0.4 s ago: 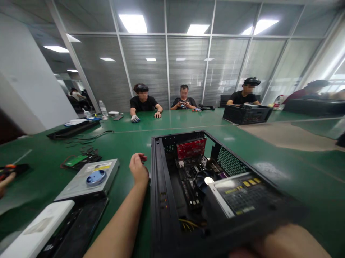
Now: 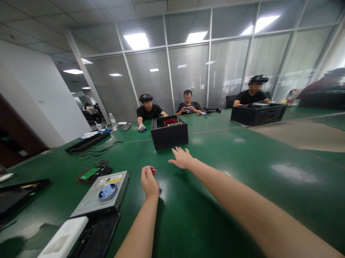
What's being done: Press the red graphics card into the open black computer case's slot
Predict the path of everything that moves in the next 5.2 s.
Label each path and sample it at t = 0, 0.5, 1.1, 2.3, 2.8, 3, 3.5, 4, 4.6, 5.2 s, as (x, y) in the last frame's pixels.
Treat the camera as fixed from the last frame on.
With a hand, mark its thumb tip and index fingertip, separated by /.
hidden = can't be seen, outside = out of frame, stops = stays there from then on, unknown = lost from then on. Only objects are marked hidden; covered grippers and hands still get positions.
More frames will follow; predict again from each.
left hand: (148, 168)/(153, 169) (159, 168)/(162, 171) (197, 196)/(198, 189) (173, 180)/(170, 180) (170, 180)/(169, 183) (170, 181)/(170, 184) (166, 179)/(164, 181) (167, 178)/(162, 171) (165, 177)/(158, 168) (154, 171)/(146, 165)
right hand: (169, 160)/(173, 150) (196, 188)/(193, 180) (219, 180)/(215, 175) (227, 169)/(225, 161) (225, 172)/(222, 163) (223, 174)/(220, 165) (223, 172)/(218, 167) (222, 172)/(216, 169) (223, 172)/(216, 167) (202, 168)/(201, 154)

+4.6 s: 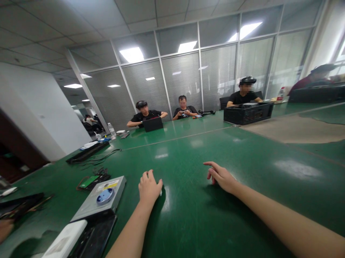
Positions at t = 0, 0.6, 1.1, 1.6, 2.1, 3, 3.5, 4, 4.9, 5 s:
open black computer case: (153, 124) (153, 124) (174, 156) (200, 215) (231, 219) (230, 224) (227, 221) (192, 208) (150, 126) (150, 126)
left hand: (159, 179)/(153, 171) (148, 174)/(141, 169) (148, 175)/(149, 169) (147, 174)/(146, 171) (154, 173)/(154, 171) (158, 174)/(158, 173) (156, 174)/(156, 172) (141, 173)/(141, 172) (152, 172)/(150, 170) (155, 173)/(152, 171)
right hand: (209, 169)/(204, 165) (189, 167)/(189, 155) (176, 163)/(176, 145) (252, 230)/(222, 185) (197, 166)/(192, 158) (201, 161)/(198, 159) unknown

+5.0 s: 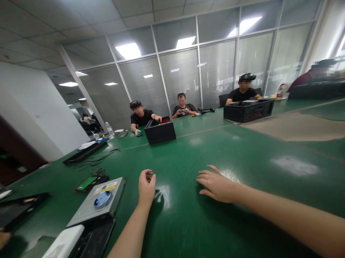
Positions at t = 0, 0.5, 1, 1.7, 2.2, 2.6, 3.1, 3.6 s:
left hand: (154, 175)/(151, 172) (157, 178)/(156, 173) (161, 180)/(158, 178) (163, 181)/(159, 179) (163, 182)/(159, 180) (162, 182)/(158, 176) (163, 182)/(160, 178) (162, 181)/(157, 174)
right hand: (201, 193)/(196, 185) (213, 174)/(210, 168) (213, 174)/(210, 161) (213, 176)/(209, 162) (214, 176)/(210, 163) (215, 177)/(210, 164) (215, 177)/(211, 164) (216, 176)/(209, 160)

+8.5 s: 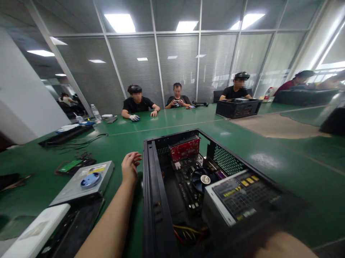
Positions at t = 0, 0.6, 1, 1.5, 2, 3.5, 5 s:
open black computer case: hidden (156, 108) (156, 108) (156, 108) (156, 108) (156, 108) (150, 133)
left hand: (134, 154)/(136, 155) (139, 158)/(138, 157) (146, 158)/(145, 158) (154, 164)/(154, 162) (152, 163)/(151, 161) (149, 163)/(149, 160) (128, 156)/(130, 155)
right hand: (209, 236)/(211, 243) (158, 152)/(161, 147) (184, 168)/(183, 163) (193, 167)/(192, 166) (195, 167)/(195, 169) (196, 163)/(197, 166) (172, 152)/(171, 133)

